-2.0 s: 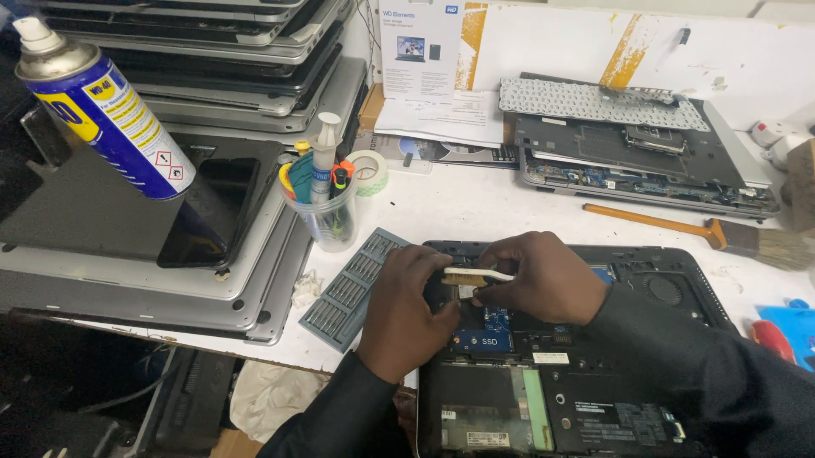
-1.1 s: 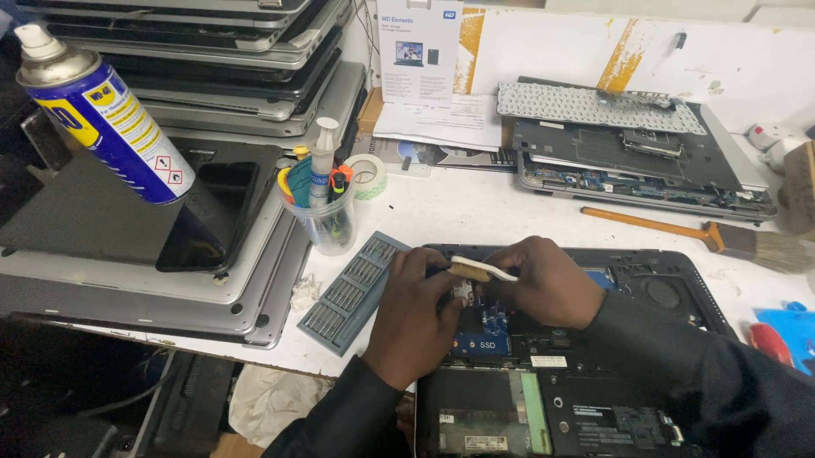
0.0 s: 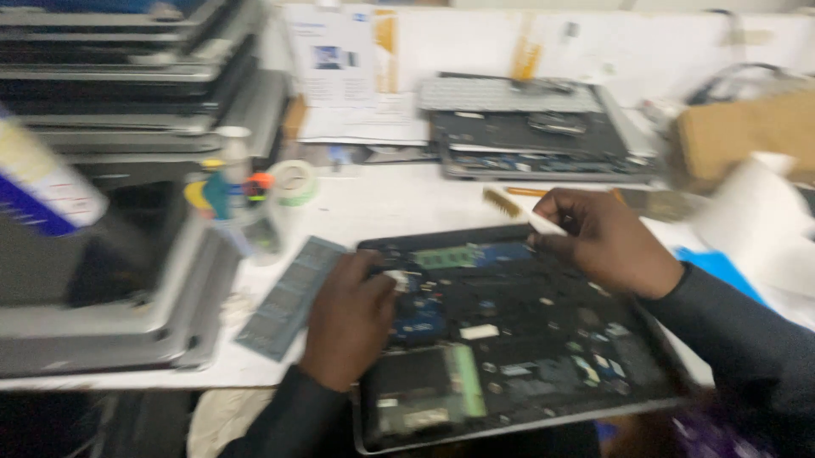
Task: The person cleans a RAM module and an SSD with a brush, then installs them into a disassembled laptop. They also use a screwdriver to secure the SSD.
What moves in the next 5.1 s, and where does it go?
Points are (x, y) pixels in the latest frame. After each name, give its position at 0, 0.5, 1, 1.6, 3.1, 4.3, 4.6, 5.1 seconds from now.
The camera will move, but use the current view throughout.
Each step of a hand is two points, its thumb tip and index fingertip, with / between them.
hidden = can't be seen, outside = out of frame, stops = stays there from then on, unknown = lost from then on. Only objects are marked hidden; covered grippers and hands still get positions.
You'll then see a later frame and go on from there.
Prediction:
small white-handled brush: (525, 216) (675, 268) (634, 250) stops
red and orange screwdriver: (668, 294) (668, 294) (668, 294) (689, 307) outside outside outside outside
left hand: (394, 292)/(393, 292) (405, 317)/(398, 288) (398, 321)/(389, 285) (411, 324)/(411, 270) (700, 285)/(696, 287) (729, 304)/(723, 313) (723, 304)/(717, 315) (745, 304)/(747, 296)
right hand: (532, 239)/(535, 236) (670, 288)/(674, 267) (664, 276)/(656, 258) (678, 265)/(661, 245) outside outside outside outside

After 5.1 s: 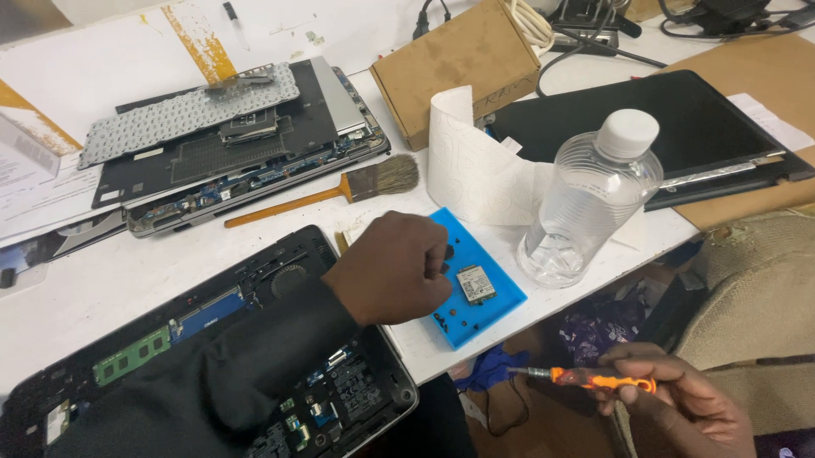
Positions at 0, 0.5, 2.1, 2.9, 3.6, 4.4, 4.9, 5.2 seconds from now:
red and orange screwdriver: (588, 378) (542, 389) outside (21, 454) outside outside outside outside
left hand: (437, 281)/(422, 280) outside outside outside outside outside outside outside
right hand: (624, 397)/(617, 376) (568, 408)/(562, 371) outside outside/(5, 435) outside outside outside outside

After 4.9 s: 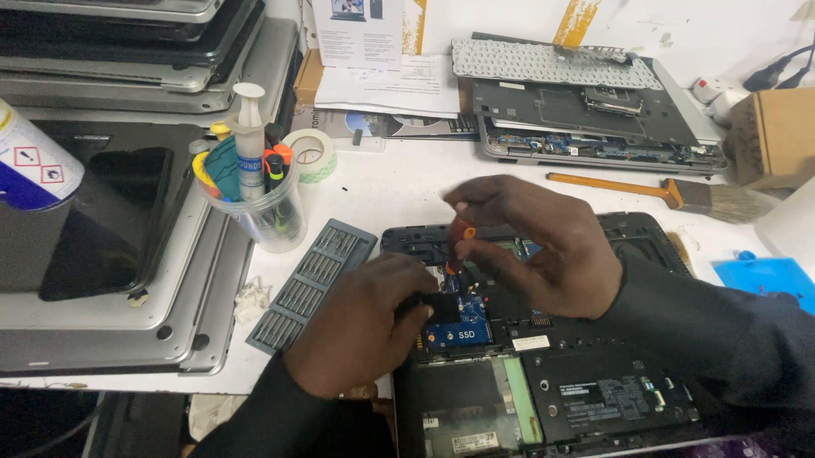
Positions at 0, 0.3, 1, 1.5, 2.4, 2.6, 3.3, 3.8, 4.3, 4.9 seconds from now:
small white-handled brush: (679, 249) (679, 249) (679, 249) (679, 249) (679, 249) (679, 249) (679, 249) (686, 252) (688, 235) outside
red and orange screwdriver: (458, 242) (453, 234) (460, 247) (719, 341) outside outside outside (765, 345) stops
small SSD card with white label: outside outside outside outside outside outside outside (664, 404) outside outside
left hand: (426, 308)/(436, 286) (466, 263)/(455, 236) (440, 283)/(443, 217) (436, 384)/(441, 342) outside outside outside (489, 353)/(484, 343) outside outside
right hand: (468, 245)/(465, 229) (459, 253)/(471, 232) (461, 264)/(467, 235) (710, 369)/(691, 321) outside/(740, 453) outside outside (719, 287)/(708, 268) (694, 255)/(703, 210) outside

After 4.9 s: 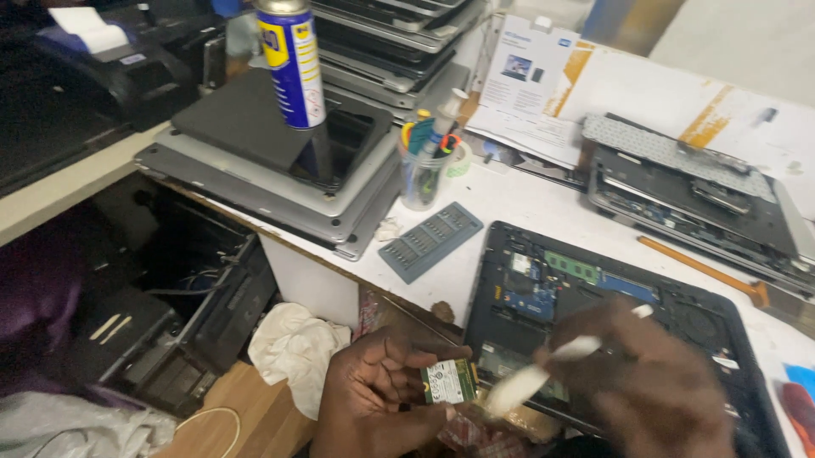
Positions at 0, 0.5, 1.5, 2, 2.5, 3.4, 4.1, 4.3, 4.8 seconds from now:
small white-handled brush: (560, 359) (500, 361) (518, 359) (719, 353) (747, 325) (730, 305) stops
small SSD card with white label: (450, 382) (410, 379) (430, 325) (441, 343) (451, 358) (542, 299) (533, 268) (531, 269) (528, 273)
left hand: (455, 406)/(428, 370) (417, 409)/(388, 375) (417, 317)/(419, 338) unknown
right hand: (564, 380)/(528, 374) (505, 344)/(514, 327) (558, 359)/(538, 348) (777, 368)/(760, 342) (776, 317)/(782, 317) (566, 310)/(558, 280) (546, 273)/(548, 253) (541, 277)/(545, 260) (531, 291)/(539, 270)

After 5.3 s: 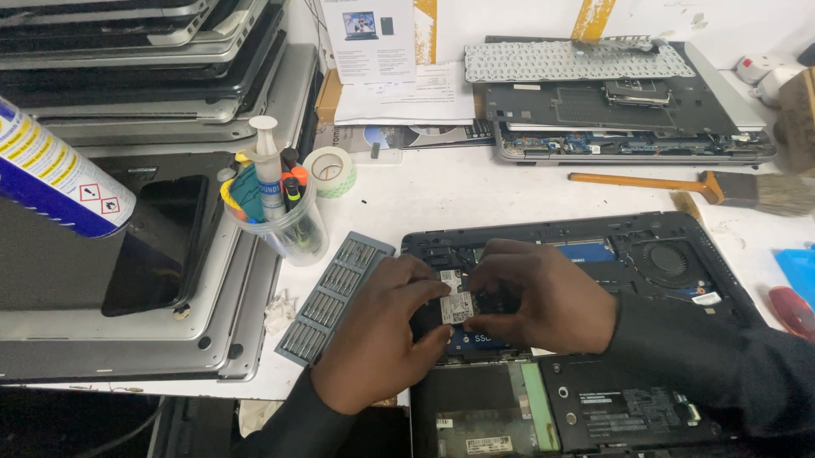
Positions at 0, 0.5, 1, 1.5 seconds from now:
small SSD card with white label: (456, 307) (458, 312) (470, 316) (408, 303)
left hand: (448, 332)/(449, 292) (460, 325)/(459, 302) (468, 328)/(459, 317) (392, 315)/(407, 289)
right hand: (469, 330)/(470, 298) (475, 341)/(462, 301) outside outside

